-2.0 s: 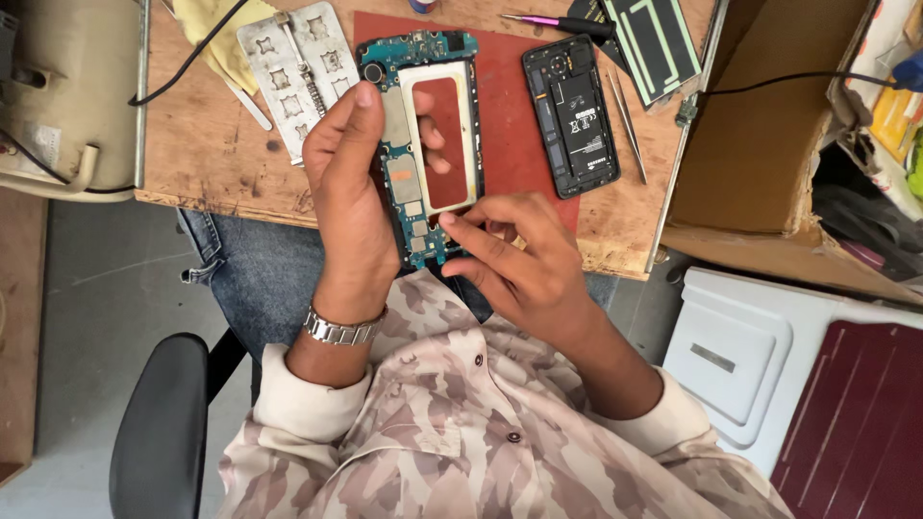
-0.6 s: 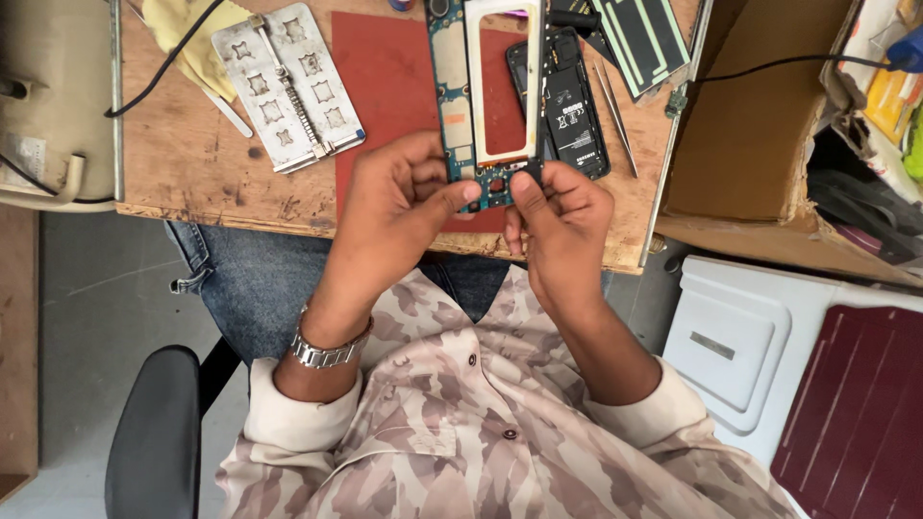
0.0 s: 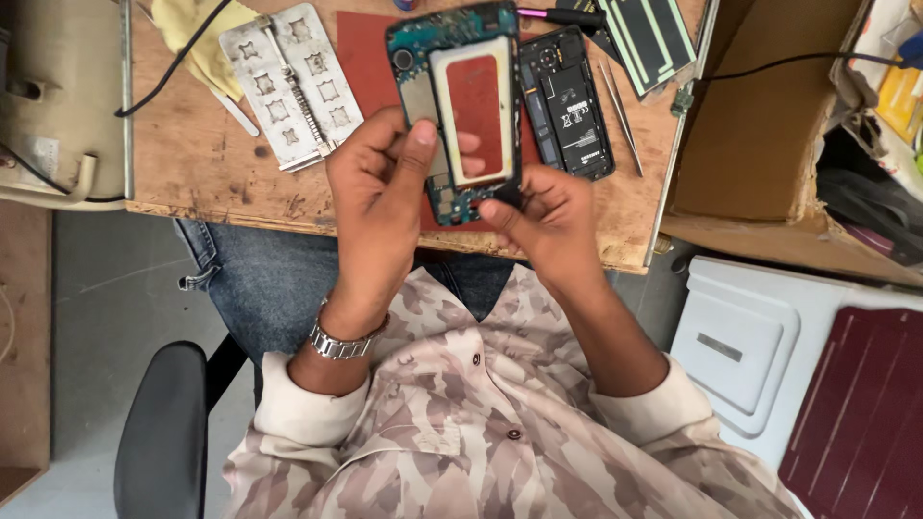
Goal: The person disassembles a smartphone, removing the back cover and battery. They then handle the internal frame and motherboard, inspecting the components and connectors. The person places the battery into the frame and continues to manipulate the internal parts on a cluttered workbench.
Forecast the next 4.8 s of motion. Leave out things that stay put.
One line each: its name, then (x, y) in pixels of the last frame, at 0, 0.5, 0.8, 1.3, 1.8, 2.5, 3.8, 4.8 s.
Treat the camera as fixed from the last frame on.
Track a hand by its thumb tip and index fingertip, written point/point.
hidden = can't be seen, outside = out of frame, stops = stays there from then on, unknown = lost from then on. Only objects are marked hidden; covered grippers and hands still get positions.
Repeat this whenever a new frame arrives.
phone frame with teal motherboard: (459, 112) (485, 170) (470, 204) (482, 214) (498, 230) (534, 257) (480, 239) (514, 234)
left hand: (427, 127)/(451, 126) (464, 172)/(455, 139) (459, 169)/(466, 158) (477, 203)/(483, 184) (496, 225)/(499, 202) (521, 262)/(523, 236) (475, 190)/(486, 168) (518, 189)/(516, 166)
right hand: (483, 202)/(483, 193) (479, 202)/(474, 178) (486, 219)/(486, 183) (519, 204)/(516, 192) (518, 229)/(524, 189) (533, 259)/(538, 233) (528, 187)/(510, 180) (557, 201)/(550, 175)

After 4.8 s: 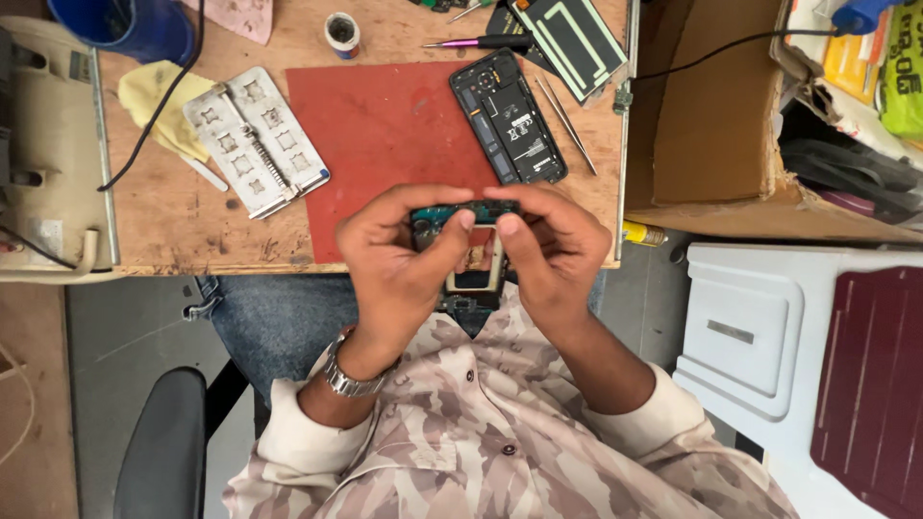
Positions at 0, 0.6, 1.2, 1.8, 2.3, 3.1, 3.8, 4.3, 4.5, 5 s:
phone frame with teal motherboard: (470, 252) (511, 173) (510, 178) (478, 224) (473, 246) (470, 248) (481, 235) (497, 222) (499, 217) (496, 179)
left hand: (468, 210)/(463, 189) (460, 276)/(463, 267) (479, 238)/(482, 240) (471, 225)/(457, 184) (444, 192)/(450, 179) (459, 205)/(470, 191) (476, 227)/(475, 227) (460, 235)/(469, 223) (453, 235)/(467, 221) (455, 205)/(466, 184)
right hand: (506, 216)/(497, 193) (526, 282)/(524, 275) (530, 235)/(540, 240) (513, 220)/(523, 200) (501, 189)/(504, 180) (515, 189)/(501, 173) (509, 180)/(504, 168) (499, 195)/(518, 178) (513, 187)/(531, 172) (529, 162)/(543, 115)

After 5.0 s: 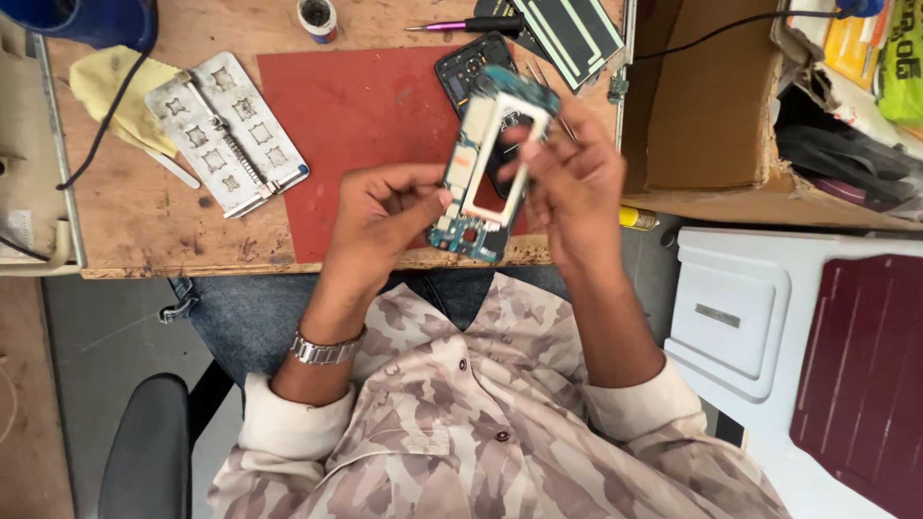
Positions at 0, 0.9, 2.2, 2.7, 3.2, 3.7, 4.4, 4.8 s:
phone frame with teal motherboard: (490, 167) (451, 102) (436, 113) (399, 213) (387, 182) (380, 205) (401, 199) (410, 187)
left hand: (447, 194)/(458, 172) (428, 184)/(435, 170) (431, 179)/(432, 172) (364, 179)/(379, 177) (366, 142)/(340, 123) (350, 170)/(357, 136) (360, 183)/(376, 157) (360, 187)/(380, 154)
right hand: (525, 149)/(540, 98) (476, 192)/(477, 135) (463, 202)/(457, 153) (490, 165)/(487, 155) (470, 200)/(464, 157) (454, 214)/(447, 168) (424, 234)/(434, 173) (438, 210)/(456, 152)

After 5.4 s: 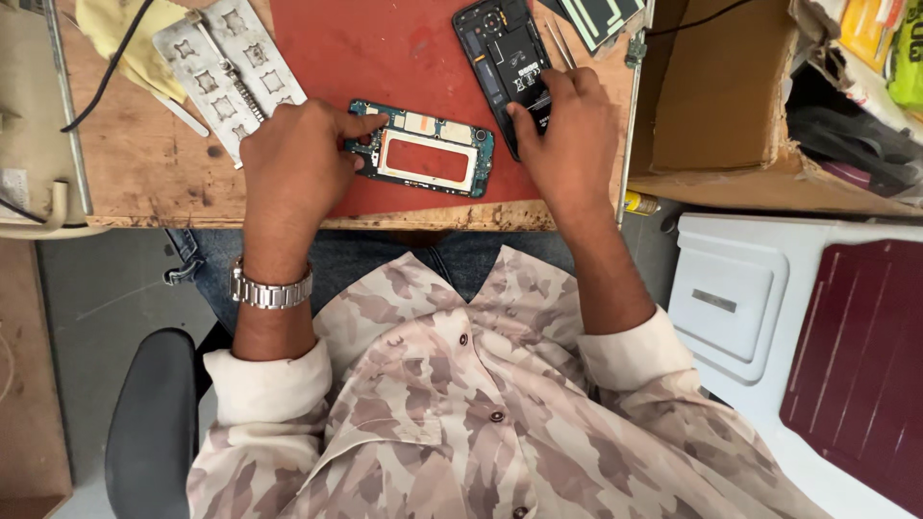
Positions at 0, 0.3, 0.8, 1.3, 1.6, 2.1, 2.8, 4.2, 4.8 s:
black phone battery: (526, 76) (529, 73) (529, 65) (534, 132) (530, 128) (520, 159) (526, 186) (467, 127) (382, 111)
black cleaning brush: hidden hidden hidden hidden hidden hidden hidden outside (499, 99)
left hand: (360, 158)/(378, 118) (357, 157)/(378, 115) (354, 158)/(380, 118) (513, 169)/(503, 109) (485, 141)/(492, 138) (497, 201)/(505, 192) (503, 198)/(519, 188) (472, 126)/(480, 119) (445, 164)/(410, 86)
right hand: (515, 109)/(546, 77) (513, 113)/(553, 65) (532, 95)/(550, 76) (515, 137)/(531, 113) (517, 127)/(530, 111) (514, 166)/(606, 83) (501, 213)/(587, 217) outside (525, 133)/(507, 134)

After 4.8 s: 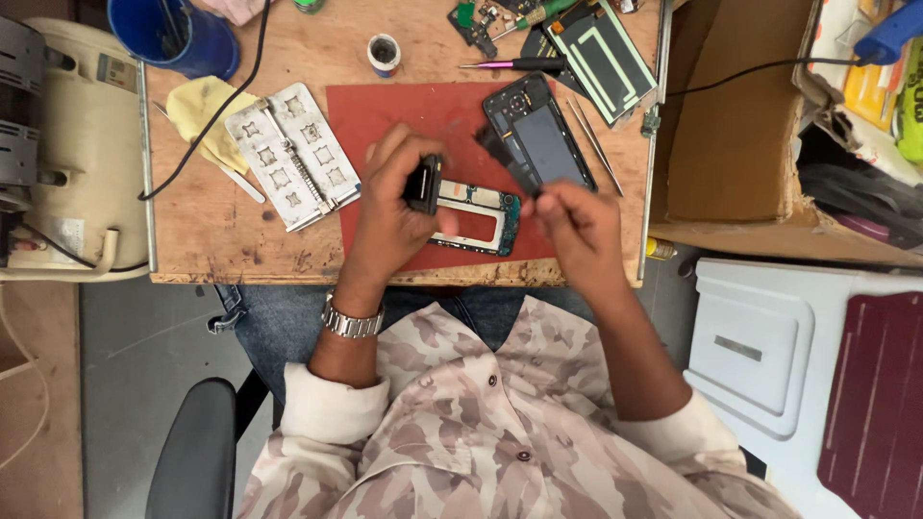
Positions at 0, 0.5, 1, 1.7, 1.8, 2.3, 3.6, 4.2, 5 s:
black phone battery: (424, 185) (445, 213) (442, 212) (453, 228) (467, 227) (495, 251) (493, 227) (494, 239) (469, 190)
black cleaning brush: (516, 170) (475, 188) (488, 220) (494, 221) (499, 245) (517, 229) (514, 212) (530, 168) (569, 170)
left hand: (471, 225)/(442, 161) (499, 259)/(451, 188) (495, 266)/(457, 190) (501, 288)/(464, 201) (510, 286)/(478, 198) (515, 322)/(484, 221) (531, 292)/(493, 208) (503, 274)/(493, 218) (402, 177)/(444, 168)
right hand: (539, 198)/(523, 198) (538, 252)/(495, 198) (528, 257)/(509, 218) (545, 251)/(517, 230) (525, 253)/(519, 247) (525, 253)/(521, 219) (525, 254)/(510, 215) (551, 192)/(545, 155) (501, 192)/(505, 173)

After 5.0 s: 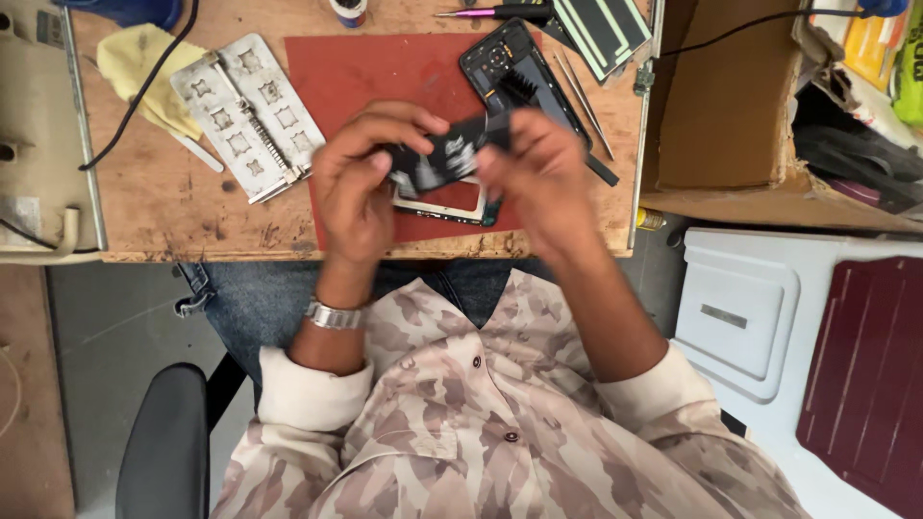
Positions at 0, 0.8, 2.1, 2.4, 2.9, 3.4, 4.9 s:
black phone battery: (448, 156) (466, 168) (447, 185) (445, 187) (446, 183) (447, 181) (458, 182)
black cleaning brush: (565, 133) (565, 133) (565, 133) (565, 133) (565, 133) (565, 133) (548, 122)
left hand: (369, 142)/(418, 132) (398, 221)/(398, 141) (391, 228)/(400, 165) (393, 225)/(401, 166) (410, 202)/(400, 163) (415, 195)/(400, 160) (446, 174)/(416, 129)
right hand: (484, 158)/(488, 136) (488, 169)/(508, 122) (454, 201)/(491, 172) (453, 202)/(489, 180) (452, 203)/(486, 172) (459, 222)/(481, 182) (556, 139)/(563, 115)

